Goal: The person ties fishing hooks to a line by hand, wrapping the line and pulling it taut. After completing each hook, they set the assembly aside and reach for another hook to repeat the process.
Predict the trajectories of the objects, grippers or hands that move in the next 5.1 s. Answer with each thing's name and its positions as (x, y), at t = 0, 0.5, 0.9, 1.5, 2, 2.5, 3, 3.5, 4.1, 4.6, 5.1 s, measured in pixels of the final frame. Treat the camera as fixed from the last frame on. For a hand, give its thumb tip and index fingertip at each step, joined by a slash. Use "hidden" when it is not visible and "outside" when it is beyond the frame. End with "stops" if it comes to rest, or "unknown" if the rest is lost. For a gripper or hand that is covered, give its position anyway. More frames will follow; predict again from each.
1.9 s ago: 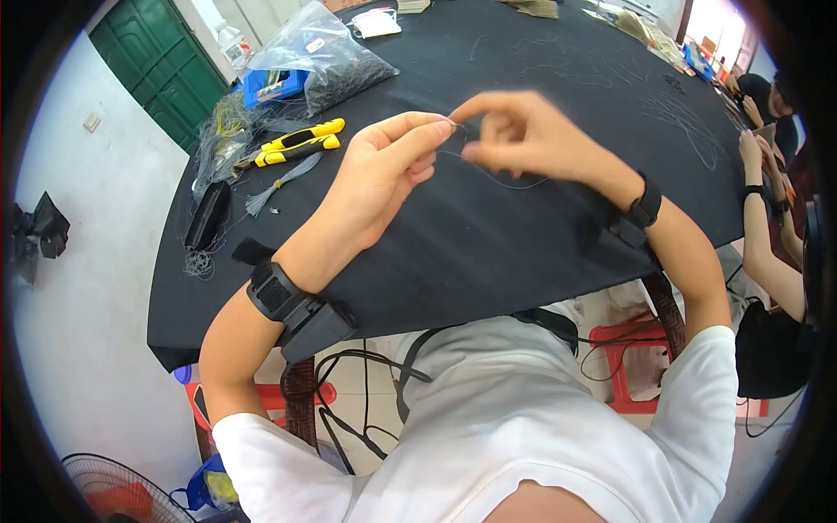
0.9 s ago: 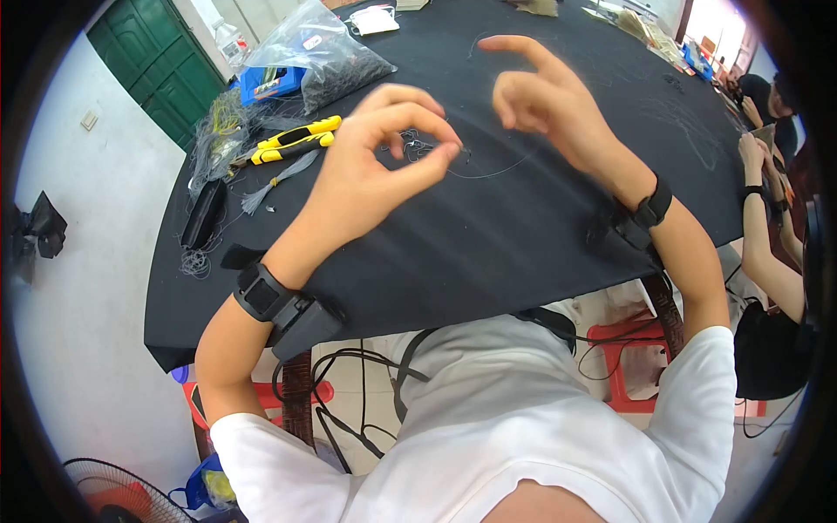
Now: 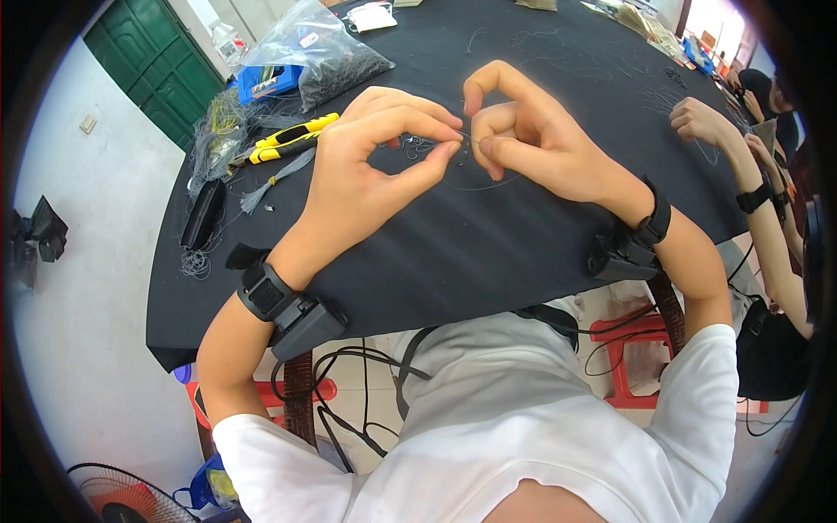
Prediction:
fishing hook with gray line: (467, 146) (455, 140) (443, 142) (444, 135) (450, 135) (463, 149) (460, 142) (474, 153) (475, 157) (452, 142) (487, 160)
left hand: (445, 150)/(447, 136) (436, 143)/(438, 131) (431, 130)/(433, 131) (426, 126)/(426, 129) (436, 130)/(437, 129) (450, 145)/(453, 140) (452, 143)/(451, 141) (459, 150)/(463, 142) (461, 155)/(464, 148) (437, 131)/(442, 132) (469, 157)/(473, 152)

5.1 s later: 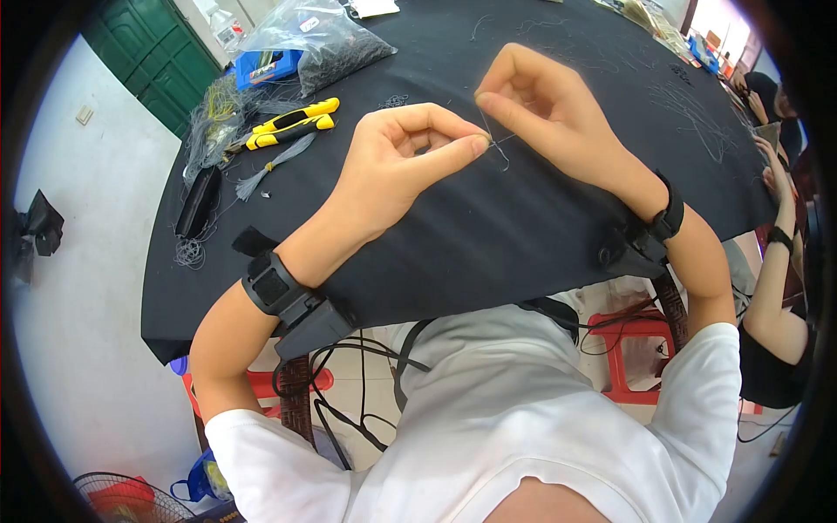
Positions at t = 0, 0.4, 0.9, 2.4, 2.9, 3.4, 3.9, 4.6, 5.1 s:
fishing hook with gray line: (496, 145) (460, 125) (494, 146) (462, 130) (494, 143) (468, 129) (465, 121) (465, 125) (438, 120)
left hand: (478, 141)/(481, 137) (444, 115)/(448, 112) (479, 151)/(482, 146) (450, 121)/(454, 119) (482, 148)/(484, 143) (452, 122)/(459, 119) (447, 111)/(460, 113) (455, 119)/(454, 114) (406, 87)/(404, 85)
right hand: (485, 103)/(493, 105) (467, 157)/(478, 156) (486, 106)/(489, 104) (462, 169)/(471, 171) (486, 102)/(492, 99) (465, 159)/(472, 169) (463, 154)/(458, 157) (472, 140)/(474, 157) (467, 165)/(476, 183)

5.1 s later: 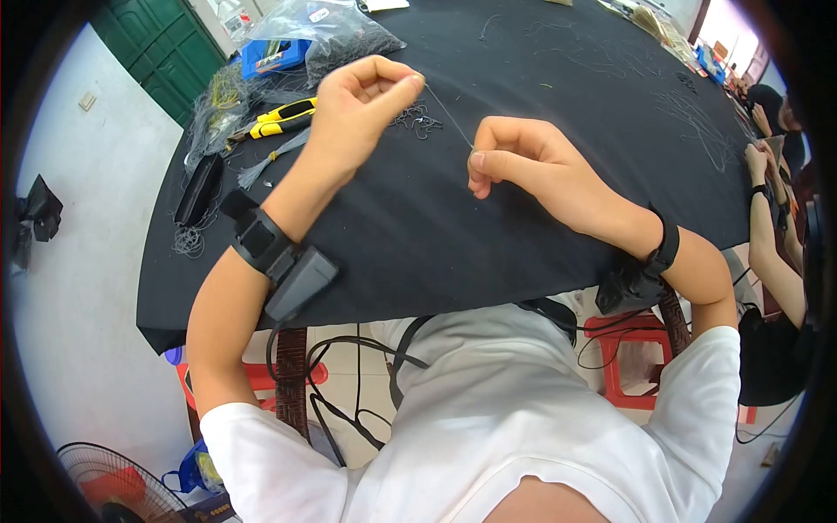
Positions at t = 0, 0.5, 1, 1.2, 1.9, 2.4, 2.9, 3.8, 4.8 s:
fishing hook with gray line: (449, 115) (394, 105) (386, 119) (376, 134) (462, 139) (469, 148) (470, 153) (583, 117) hidden
left hand: (418, 81)/(415, 79) (322, 59)/(324, 55) (298, 58)/(298, 58) (284, 64)/(285, 66) (435, 87)/(445, 71) (460, 123)/(471, 102) (456, 125)/(463, 112) (455, 110)/(453, 98) (456, 100)/(442, 129)
right hand: (477, 161)/(485, 180) (475, 172)/(486, 192) (471, 197)/(484, 212) (470, 222)/(485, 233) (492, 119)/(474, 120) (495, 125)/(471, 120) (496, 129)/(482, 129) (597, 79)/(584, 81) (734, 61)/(734, 67)

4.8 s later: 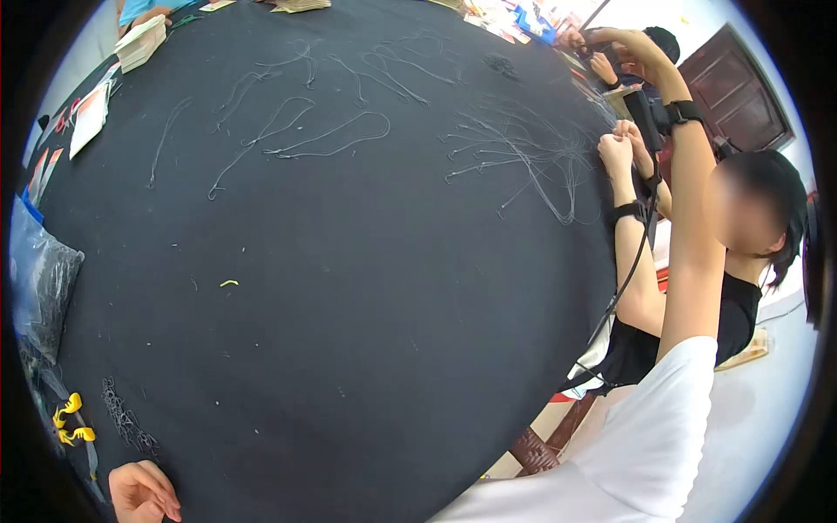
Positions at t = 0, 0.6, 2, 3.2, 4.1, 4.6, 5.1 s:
small dark fishing hook: hidden hidden hidden hidden (159, 463) (159, 465) (148, 495)
right hand: (600, 36)/(597, 41) (564, 137)/(561, 131) unknown

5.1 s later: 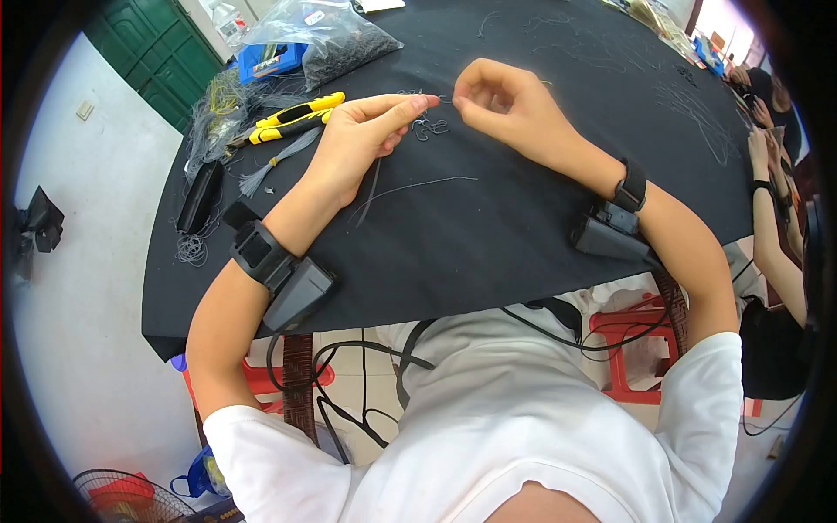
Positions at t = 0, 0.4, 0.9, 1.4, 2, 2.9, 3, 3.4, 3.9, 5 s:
gray fishing line: (366, 207) (373, 215) (381, 217) (385, 218) (389, 212) (399, 214) (401, 214) (403, 217) (405, 218) (397, 211)
small dark fishing hook: (447, 99) (441, 110) (440, 116) (444, 119) (443, 111) (447, 117) (447, 118) stops
left hand: (421, 102)/(431, 104) (430, 108)/(438, 112) (443, 126)/(450, 134) (443, 128)/(449, 136) (431, 123)/(438, 125) (424, 112)/(440, 115) (426, 119)/(440, 116) (428, 121)/(439, 107) (430, 120)/(443, 109) (438, 125)/(440, 131)
right hand: (460, 106)/(462, 103) (456, 121)/(455, 117) (456, 114)/(445, 111) (453, 119)/(452, 121) (457, 113)/(458, 113) (457, 114)/(457, 115) (457, 116)/(457, 117) (457, 120)/(455, 122) (458, 127)/(458, 122) (461, 120)/(460, 119)

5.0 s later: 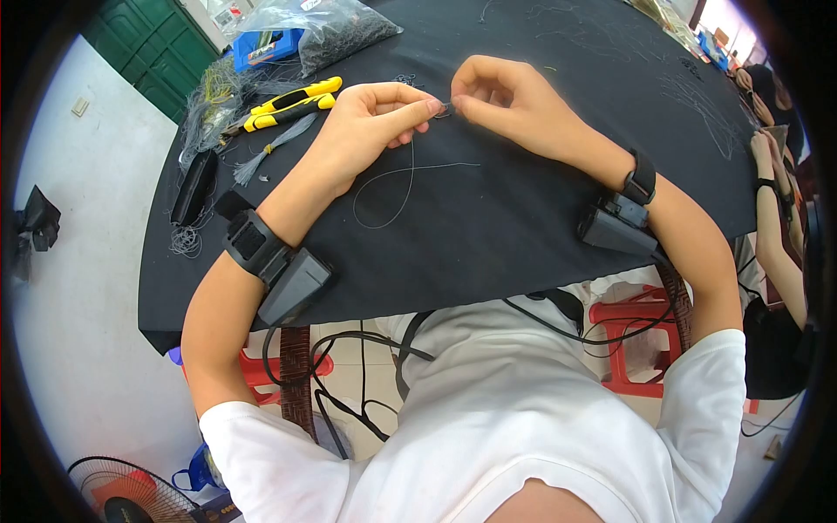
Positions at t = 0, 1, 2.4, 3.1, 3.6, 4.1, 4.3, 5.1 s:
gray fishing line: (395, 199) (376, 189) (431, 114) (429, 130) (428, 131) (431, 133) (431, 133) (421, 131)
left hand: (439, 108)/(440, 115) (437, 106)/(441, 112) (426, 92)/(430, 94) (429, 108)/(432, 105) (429, 107)/(436, 102) (432, 109)/(438, 105) (432, 109)/(438, 105) (424, 96)/(432, 89)
right hand: (463, 104)/(462, 103) (457, 121)/(449, 107) (481, 66)/(474, 61) (461, 104)/(453, 101) (459, 105)/(453, 103) (458, 108)/(451, 105) (456, 112)/(451, 108) (462, 100)/(455, 105)

